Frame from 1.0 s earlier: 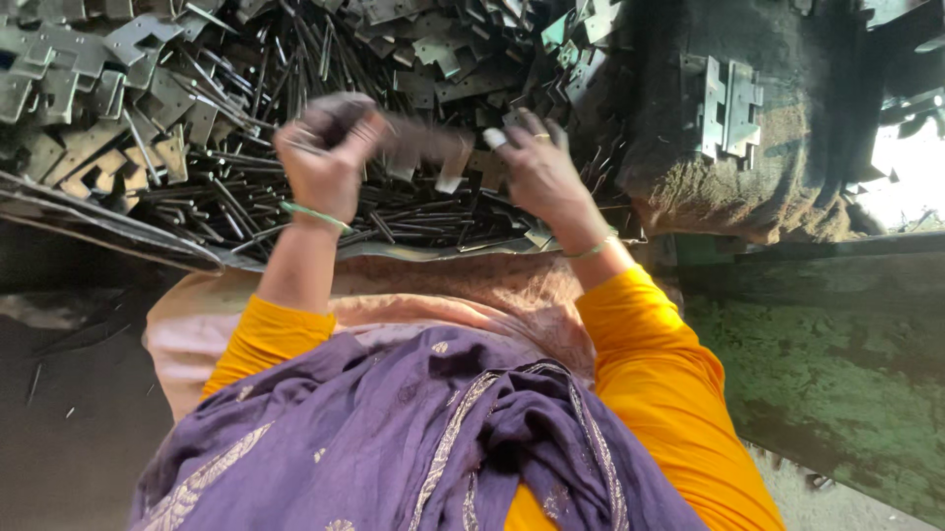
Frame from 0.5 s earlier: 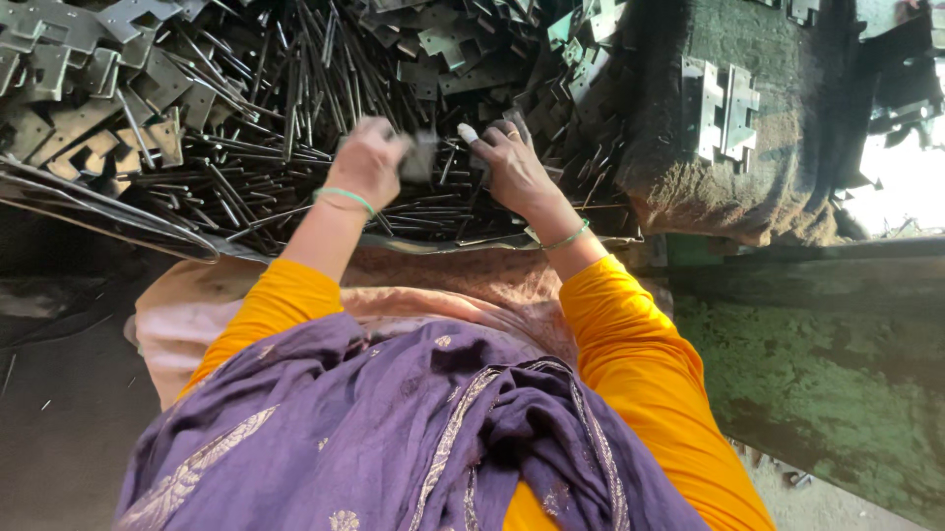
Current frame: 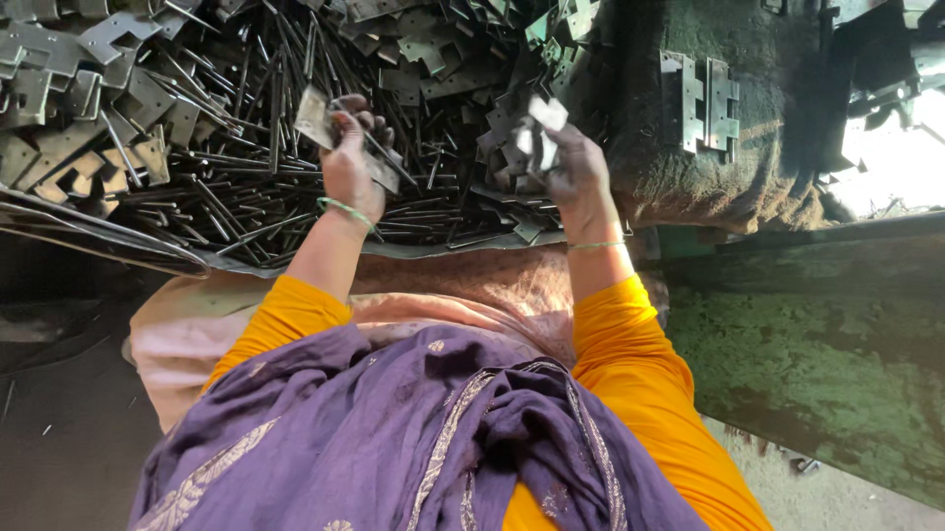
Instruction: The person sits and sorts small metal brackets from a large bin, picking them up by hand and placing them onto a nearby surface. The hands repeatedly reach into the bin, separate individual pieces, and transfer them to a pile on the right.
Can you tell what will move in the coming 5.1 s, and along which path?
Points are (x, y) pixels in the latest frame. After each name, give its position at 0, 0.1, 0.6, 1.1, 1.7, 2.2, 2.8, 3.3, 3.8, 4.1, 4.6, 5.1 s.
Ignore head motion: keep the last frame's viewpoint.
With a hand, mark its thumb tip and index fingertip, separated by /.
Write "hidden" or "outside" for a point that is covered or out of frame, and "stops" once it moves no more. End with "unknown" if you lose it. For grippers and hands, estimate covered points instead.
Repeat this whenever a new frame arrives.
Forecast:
metal hinge leaf with pin: (337, 136) (364, 151) (464, 190) (768, 102) stops
notched metal hinge leaf: (537, 140) (521, 137) (486, 182) (785, 105) stops
left hand: (356, 113)/(363, 102) (379, 130)/(385, 115) (449, 191)/(462, 179) (388, 192)/(371, 155) (360, 178)/(347, 161) (376, 181)/(368, 160) (413, 214)/(421, 193) (403, 210)/(394, 186) (395, 207)/(385, 185) stops
right hand: (548, 119)/(544, 107) (526, 135)/(530, 108) (524, 207)/(516, 177) (791, 160)/(829, 131) (549, 176)/(551, 147) (507, 186)/(504, 166) (524, 197)/(525, 170) (525, 186)/(522, 175) (522, 179)/(516, 166) stops

